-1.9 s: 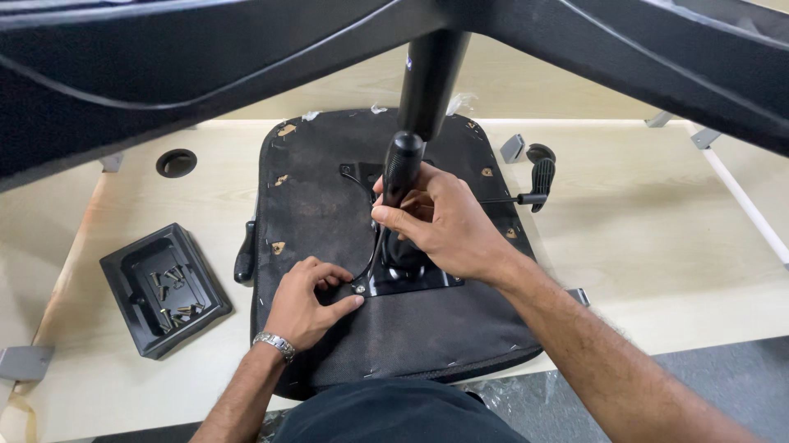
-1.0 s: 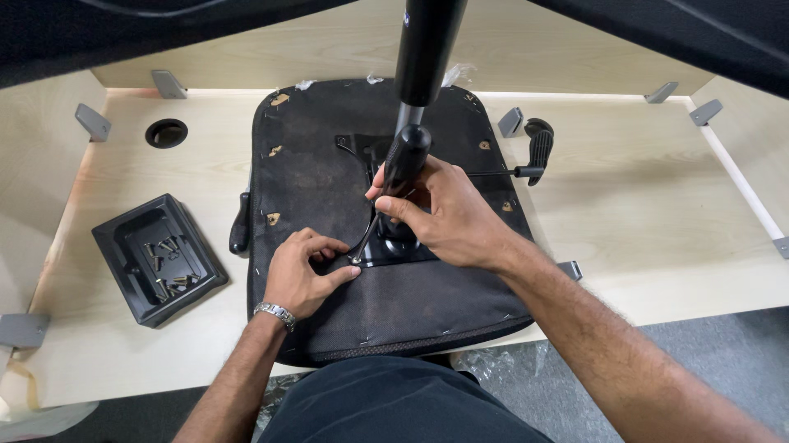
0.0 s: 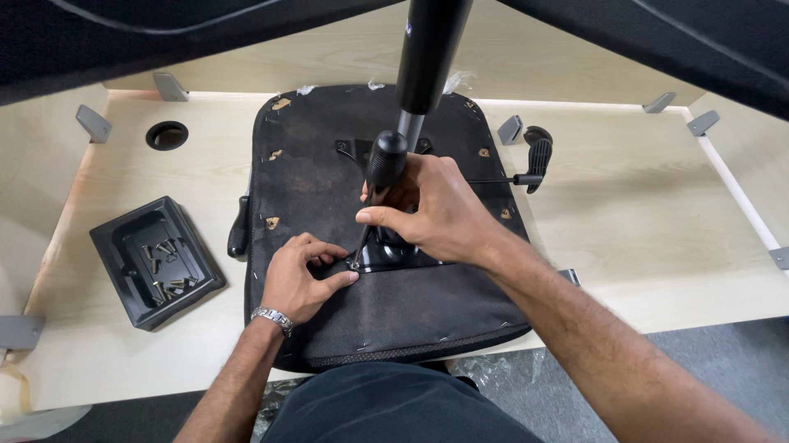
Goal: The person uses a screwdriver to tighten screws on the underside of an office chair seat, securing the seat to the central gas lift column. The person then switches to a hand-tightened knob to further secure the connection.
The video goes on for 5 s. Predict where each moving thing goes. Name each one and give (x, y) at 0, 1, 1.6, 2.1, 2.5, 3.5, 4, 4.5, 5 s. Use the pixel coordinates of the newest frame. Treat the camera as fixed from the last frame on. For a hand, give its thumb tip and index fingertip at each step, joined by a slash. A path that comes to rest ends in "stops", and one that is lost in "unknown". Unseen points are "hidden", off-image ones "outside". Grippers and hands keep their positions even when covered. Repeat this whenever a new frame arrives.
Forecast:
large black-handled screwdriver: (377, 192) (362, 206) (356, 199) (357, 193) (362, 198) (360, 190) (369, 190) (412, 186) (397, 198)
left hand: (357, 281)/(342, 258) (348, 248)/(345, 220) (356, 163)/(382, 142) (368, 172)/(356, 149) (380, 184)/(367, 153) (356, 173)/(363, 145) (383, 201)/(366, 149) (347, 314)/(320, 245) (354, 319)/(326, 245)
right hand: (364, 217)/(375, 203) (337, 223)/(369, 218) (357, 224)/(358, 206) (343, 232)/(353, 203) (351, 228)/(366, 217) (356, 225)/(354, 214) (364, 229)/(356, 205) (388, 197)/(386, 199) (376, 217)/(371, 215)

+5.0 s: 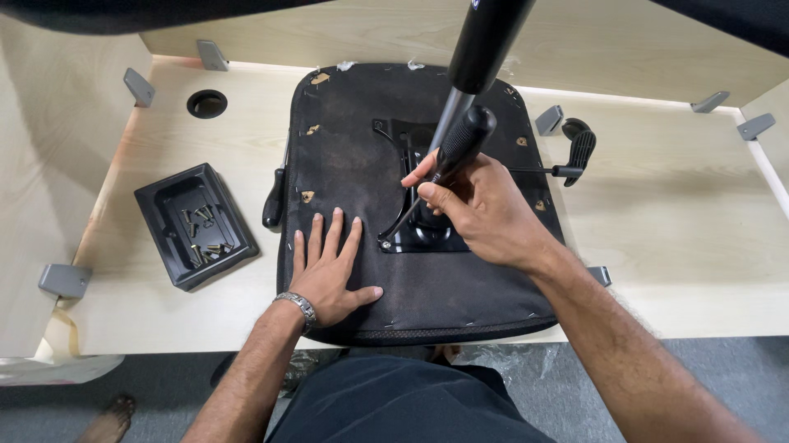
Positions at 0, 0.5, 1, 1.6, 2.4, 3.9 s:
large black-handled screwdriver: (441, 174) (418, 180) (387, 174) (373, 190) (400, 174) (399, 175)
left hand: (381, 295)/(356, 220) (380, 295)/(355, 221) (381, 294)/(356, 221) (384, 246)/(367, 166) (407, 180)/(402, 135) (419, 183)/(405, 143)
right hand: (419, 191)/(413, 190) (403, 204)/(396, 198) (381, 211)/(376, 203) (361, 222)/(383, 201) (383, 211)/(396, 183) (393, 211)/(375, 177)

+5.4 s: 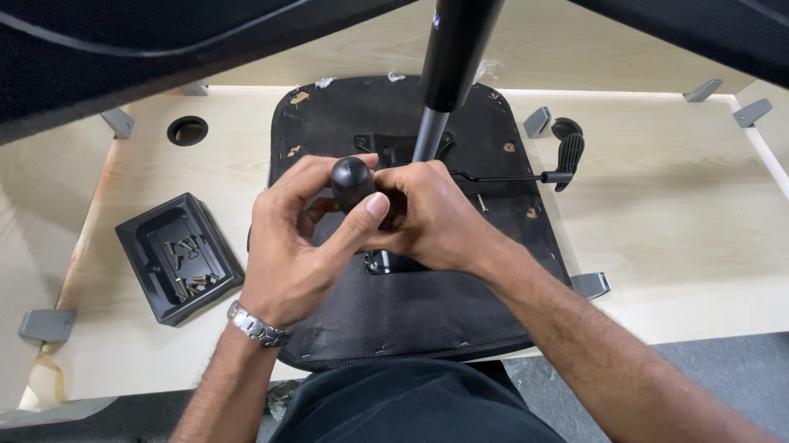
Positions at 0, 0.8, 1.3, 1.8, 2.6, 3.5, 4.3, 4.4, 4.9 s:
large black-handled screwdriver: (359, 204) (365, 198) (375, 195) (383, 194) (378, 197) stops
left hand: (382, 208)/(373, 171) (364, 191)/(364, 161) (390, 206)/(369, 164) (386, 198)/(371, 162) (377, 199)/(375, 162) (376, 193)/(371, 153) (376, 185)/(368, 149) (375, 185)/(367, 150) (373, 191)/(366, 152)
right hand: (359, 233)/(370, 219) (360, 225)/(387, 218) (373, 227)/(369, 218) (370, 236)/(361, 210) (364, 228)/(359, 201) (368, 223)/(374, 217) (372, 228)/(368, 209) stops

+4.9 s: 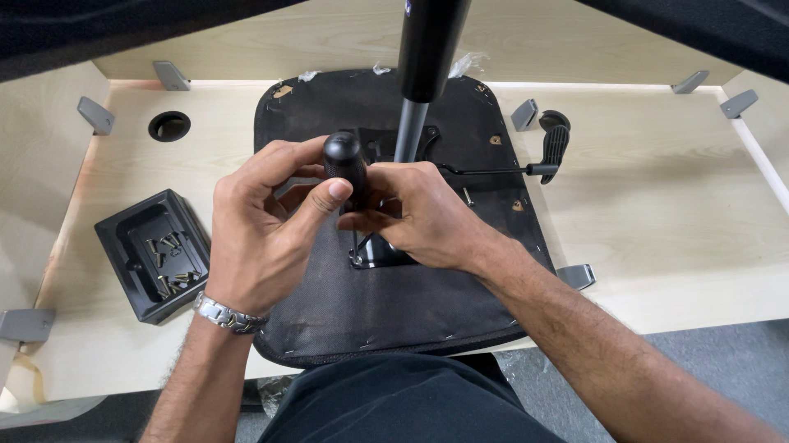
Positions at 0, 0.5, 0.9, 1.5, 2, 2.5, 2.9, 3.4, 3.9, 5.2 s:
large black-handled screwdriver: (349, 192) (339, 198) (331, 194) (362, 177) (361, 189) (351, 190) (327, 195) (338, 181) (323, 187) (316, 202)
left hand: (348, 185)/(340, 145) (336, 196)/(337, 164) (332, 179)/(328, 160) (357, 296)/(329, 219) (359, 325)/(335, 232) unknown
right hand: (346, 225)/(347, 209) (338, 236)/(349, 216) (318, 230)/(349, 207) (351, 199)/(354, 183) (353, 214)/(353, 194) (344, 222)/(350, 202) (320, 222)/(332, 200) (332, 216)/(342, 196) (318, 218)/(331, 193) (310, 233)/(331, 209)

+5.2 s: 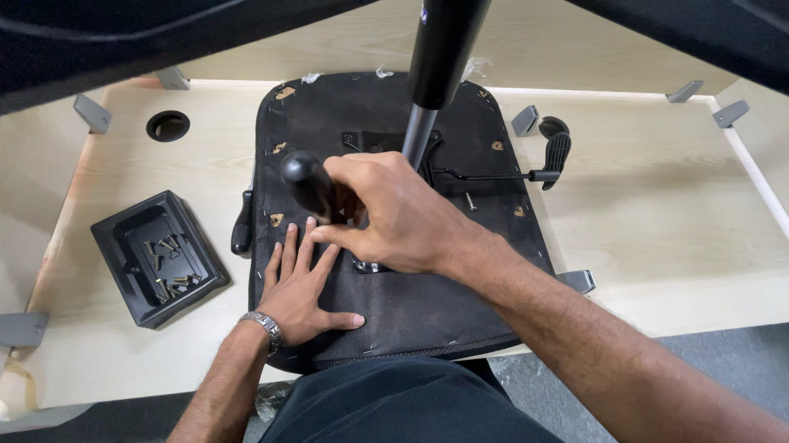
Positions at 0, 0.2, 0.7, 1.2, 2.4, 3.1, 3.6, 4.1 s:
large black-handled screwdriver: (323, 207) (307, 209) (321, 204) (266, 191) (171, 169) (180, 157) (247, 141) (287, 186)
left hand: (362, 326)/(335, 240) (363, 325)/(335, 242) (364, 327)/(337, 238) (349, 265)/(309, 203) (225, 198)/(225, 170) (205, 151)/(202, 153) (184, 68)/(188, 90) (204, 158)/(211, 171)
right hand: (316, 237)/(338, 214) (310, 239)/(329, 218) (306, 236)/(337, 217) (335, 239)/(342, 204) (344, 260)/(344, 240) (345, 254)/(345, 235) (335, 221)/(346, 163) (346, 225)/(350, 186)

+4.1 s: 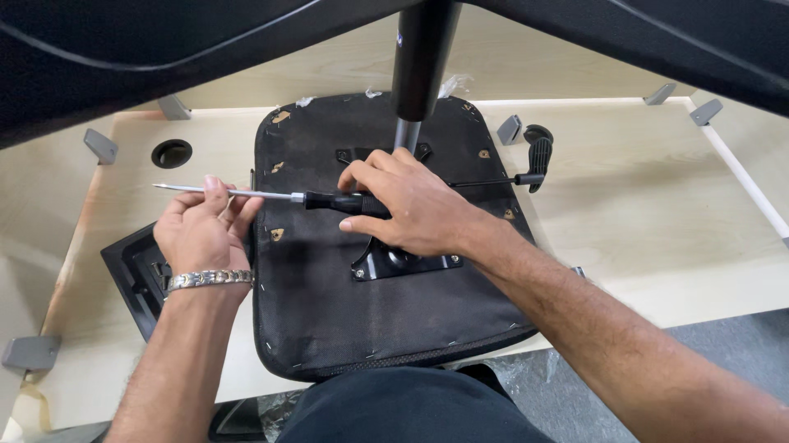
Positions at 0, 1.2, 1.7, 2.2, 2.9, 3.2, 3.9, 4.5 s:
large black-handled screwdriver: (290, 197) (374, 213) (370, 215) (368, 216) (345, 213) (352, 211) (370, 204) (363, 216)
left hand: (211, 175)/(218, 187) (331, 265)/(318, 232) unknown
right hand: (346, 230)/(349, 194) (392, 216)/(382, 202) (389, 211)/(362, 210) (387, 215)/(360, 213) (346, 205)/(349, 184) (365, 220)/(351, 194) (375, 208)/(359, 187) (369, 225)/(357, 202)

